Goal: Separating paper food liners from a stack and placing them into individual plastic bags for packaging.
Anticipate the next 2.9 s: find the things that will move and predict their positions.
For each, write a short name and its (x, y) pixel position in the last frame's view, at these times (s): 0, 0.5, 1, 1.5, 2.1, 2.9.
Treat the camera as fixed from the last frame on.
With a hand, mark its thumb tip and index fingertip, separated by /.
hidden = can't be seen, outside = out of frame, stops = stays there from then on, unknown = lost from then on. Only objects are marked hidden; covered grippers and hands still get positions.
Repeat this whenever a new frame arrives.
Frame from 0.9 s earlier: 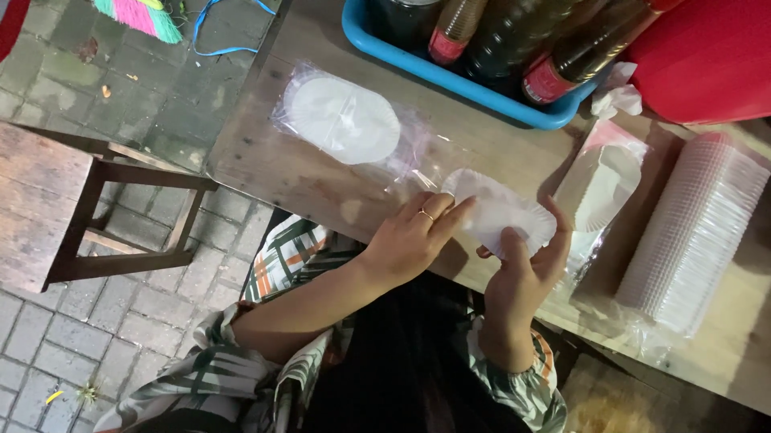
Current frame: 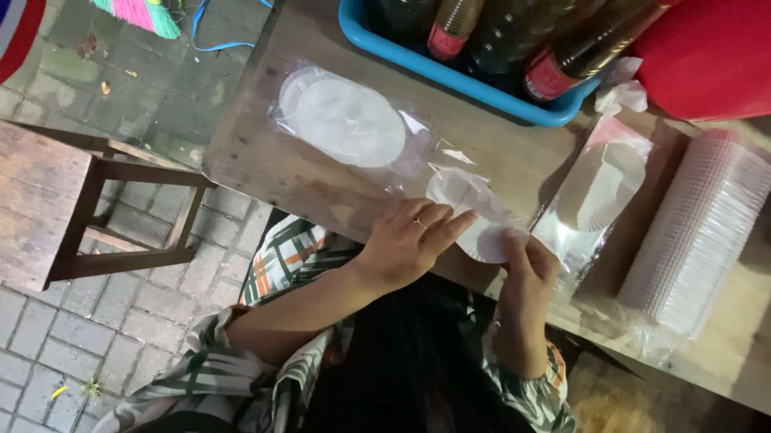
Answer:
white fluted paper liner: (477, 216) (471, 227) (472, 271) (455, 296) (450, 300) (441, 291)
clear plastic bag: (443, 183) (442, 205) (442, 251) (406, 291) (400, 296) (396, 289)
left hand: (447, 218)/(476, 214) (476, 246)/(496, 249) (474, 299)/(497, 299) (445, 269)/(444, 249) (432, 281)/(432, 266) (441, 262)/(437, 266)
right hand: (510, 231)/(496, 241) (504, 235)/(491, 253) (503, 264)/(490, 276) (485, 282)/(475, 297) (479, 288)/(475, 306) (468, 281)/(466, 299)

